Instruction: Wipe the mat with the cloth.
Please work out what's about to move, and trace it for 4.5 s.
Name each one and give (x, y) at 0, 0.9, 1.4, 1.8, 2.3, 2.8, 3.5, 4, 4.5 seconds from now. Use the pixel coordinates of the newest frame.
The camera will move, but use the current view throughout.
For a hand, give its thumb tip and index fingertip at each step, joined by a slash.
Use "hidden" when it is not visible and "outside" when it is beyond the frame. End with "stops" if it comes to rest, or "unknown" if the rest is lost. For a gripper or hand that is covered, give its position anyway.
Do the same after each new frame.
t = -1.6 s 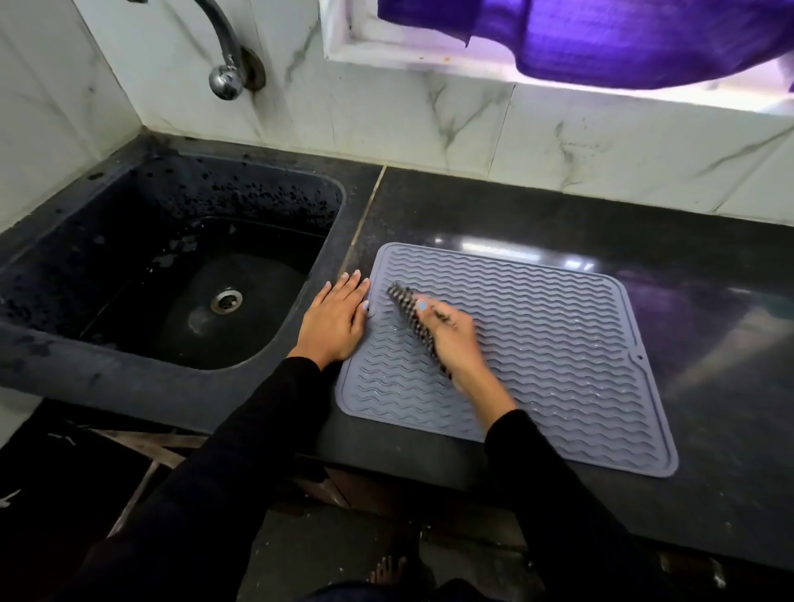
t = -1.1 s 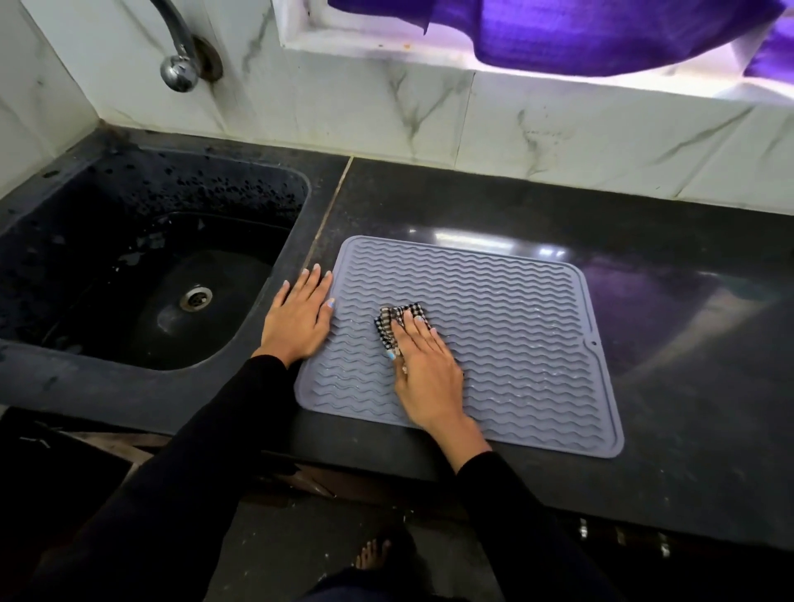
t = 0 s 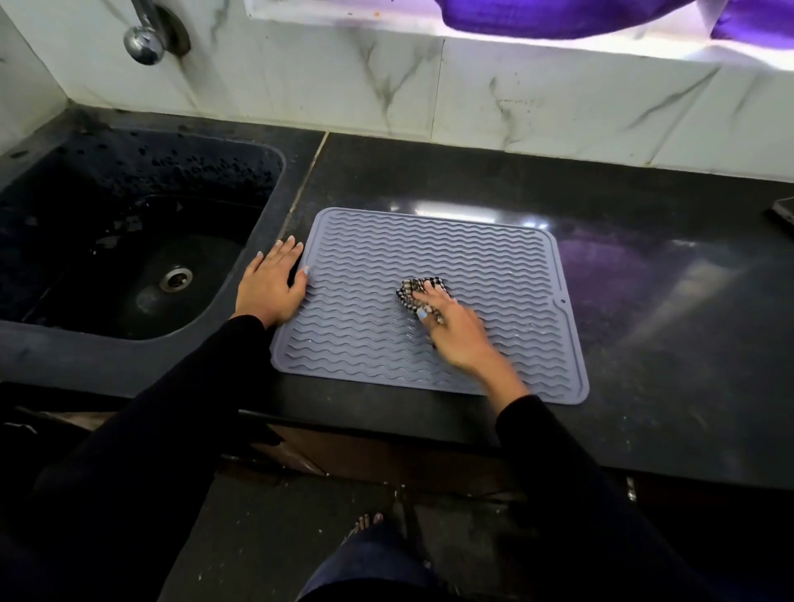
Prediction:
black and white checkered cloth: (421, 298) (434, 305) (417, 312) (481, 293) (461, 296) (452, 305) (530, 284) (499, 300) (501, 296)
right hand: (421, 316)/(410, 286) (442, 292)/(432, 274) (405, 328)/(415, 292) (478, 283)/(486, 264) (447, 316)/(457, 276) (442, 322)/(448, 287) (531, 291)/(538, 267) (491, 313)/(494, 281) (488, 306)/(501, 278)

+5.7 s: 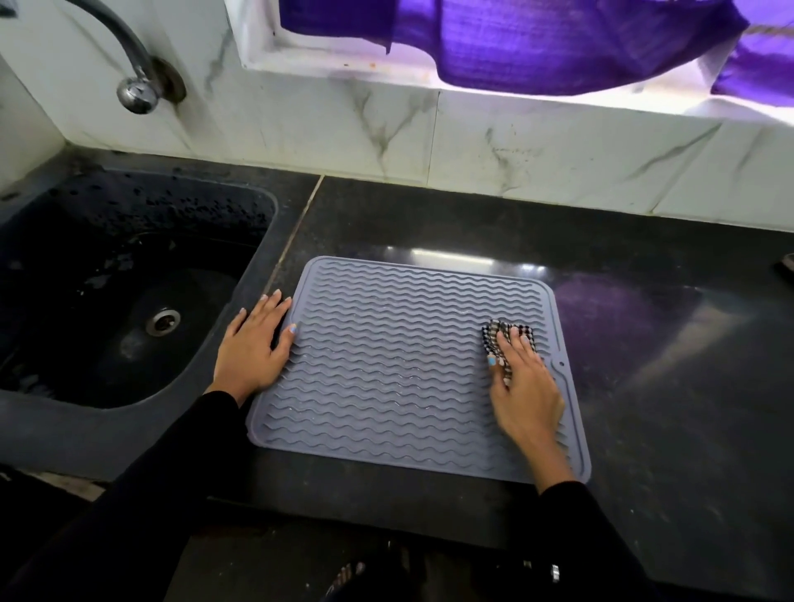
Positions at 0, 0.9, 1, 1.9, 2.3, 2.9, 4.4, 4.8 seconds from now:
black and white checkered cloth: (506, 344) (516, 319) (514, 315) (496, 310) (454, 306) (397, 291) (378, 272) (330, 312)
left hand: (291, 325)/(286, 298) (301, 294)/(294, 273) (309, 288)/(304, 264) (304, 282)/(303, 260) (301, 282)/(302, 257) stops
right hand: (491, 360)/(500, 326) (496, 327)/(504, 296) (504, 321)/(503, 299) (498, 287)/(493, 281) (452, 310)/(450, 281) (385, 291)/(390, 272) (381, 259)/(376, 250) (327, 327)/(325, 300)

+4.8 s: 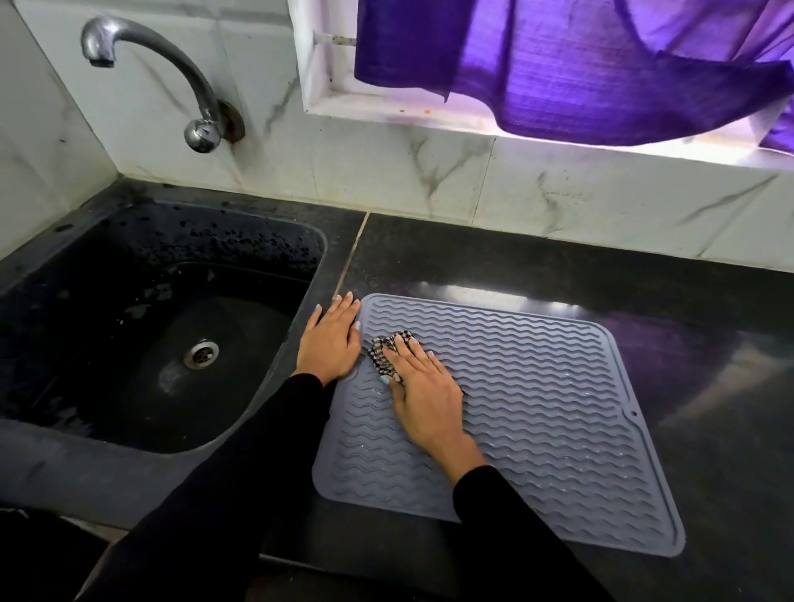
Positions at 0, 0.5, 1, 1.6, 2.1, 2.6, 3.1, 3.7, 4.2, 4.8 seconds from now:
black and white checkered cloth: (392, 355) (411, 344) (377, 395) (387, 411) (408, 391) (378, 425) (369, 461) (397, 430) (371, 457) (414, 434)
left hand: (355, 324)/(356, 298) (340, 371)/(334, 334) (337, 387)/(329, 348) (335, 384)/(331, 349) (336, 383)/(331, 350) (329, 380)/(331, 350) (325, 427)/(328, 378) (323, 427)/(327, 380) (328, 420)/(327, 379) (334, 424)/(327, 380)
right hand: (390, 372)/(386, 342) (412, 340)/(418, 312) (376, 409)/(369, 370) (390, 420)/(376, 378) (400, 380)/(390, 367) (384, 433)/(368, 398) (385, 463)/(358, 425) (399, 430)/(387, 405) (385, 457)/(367, 428) (414, 447)/(406, 401)

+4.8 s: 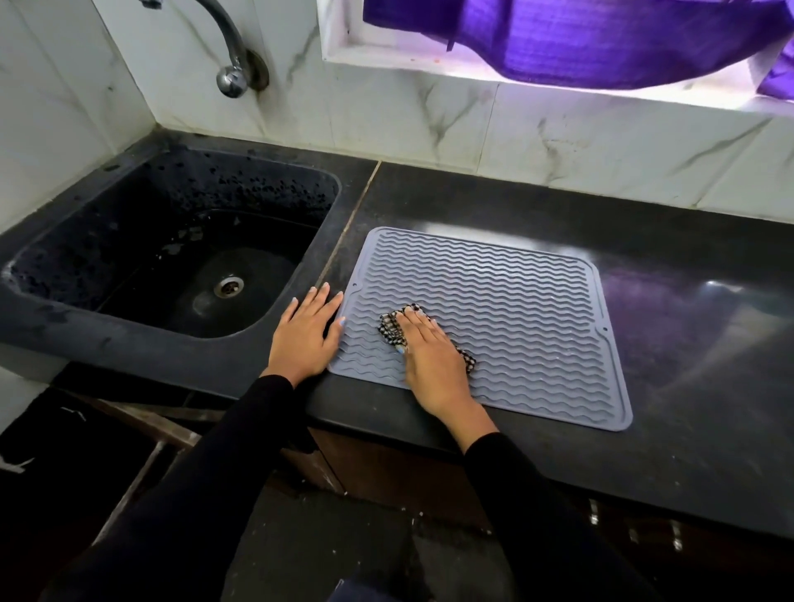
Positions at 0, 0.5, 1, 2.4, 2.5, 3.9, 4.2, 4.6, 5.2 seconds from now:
black and white checkered cloth: (408, 331) (469, 299) (438, 317) (449, 338) (446, 333) (503, 333) (500, 328) (542, 314) (551, 330)
left hand: (341, 317)/(337, 291) (338, 302)/(335, 285) (349, 291)/(345, 267) (349, 290)/(344, 267) (348, 290)/(343, 267) (349, 290)/(350, 263) (351, 291)/(351, 269) stops
right hand: (408, 341)/(403, 304) (474, 300)/(470, 277) (434, 321)/(431, 299) (429, 345)/(447, 318) (437, 341)/(445, 309) (493, 339)/(512, 305) (494, 341)/(507, 304) (536, 325)/(557, 298) (556, 314)/(550, 304)

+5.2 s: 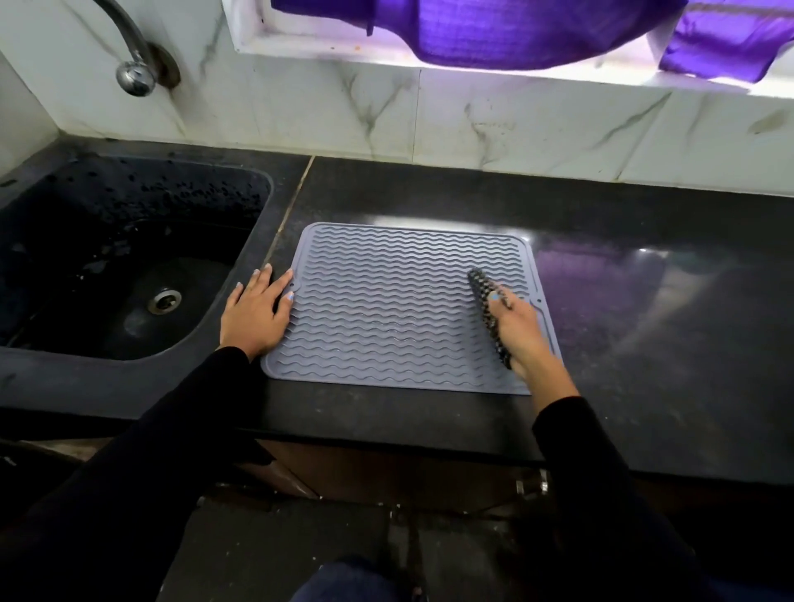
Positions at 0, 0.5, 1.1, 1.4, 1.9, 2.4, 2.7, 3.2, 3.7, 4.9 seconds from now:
black and white checkered cloth: (489, 310) (495, 338) (529, 305) (501, 330) (530, 263) (491, 282) (535, 273) (487, 263) (468, 242) (401, 268)
left hand: (287, 294)/(287, 269) (287, 292)/(287, 267) (290, 283)/(285, 260) (305, 268)/(297, 245) (309, 259)/(301, 236) stops
right hand: (491, 294)/(486, 284) (482, 346)/(501, 311) (531, 311)/(534, 294) (485, 335)/(510, 304) (531, 266)/(544, 249) (477, 283)/(497, 258) (530, 252)/(527, 254) (480, 262)/(496, 247) (463, 241)/(468, 237) (388, 275)/(408, 246)

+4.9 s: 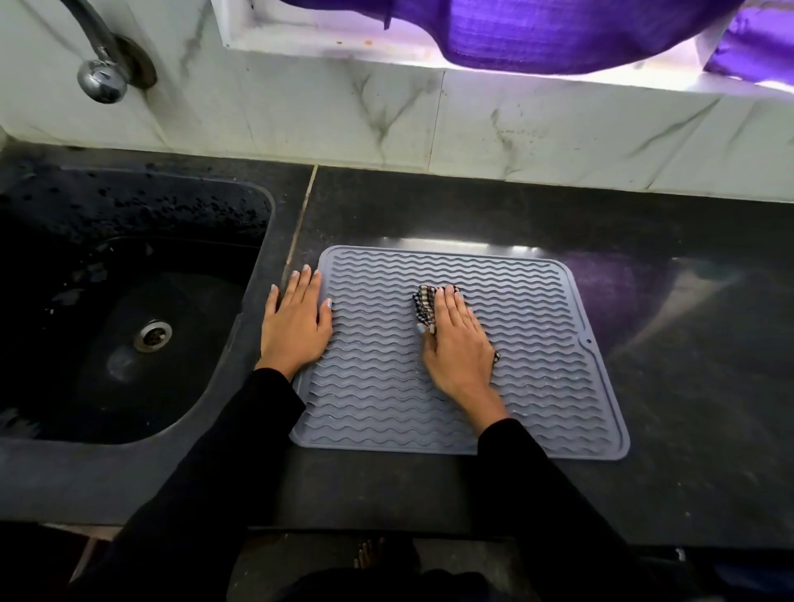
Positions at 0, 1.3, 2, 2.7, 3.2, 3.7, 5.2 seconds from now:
black and white checkered cloth: (435, 310) (453, 306) (422, 331) (400, 354) (425, 383) (465, 363) (468, 327)
right hand: (422, 320)/(442, 284) (464, 291)/(451, 280) (426, 320)/(410, 314) (390, 368)/(405, 321) (415, 395)/(424, 357) (469, 344)/(458, 326) (473, 331)/(470, 302)

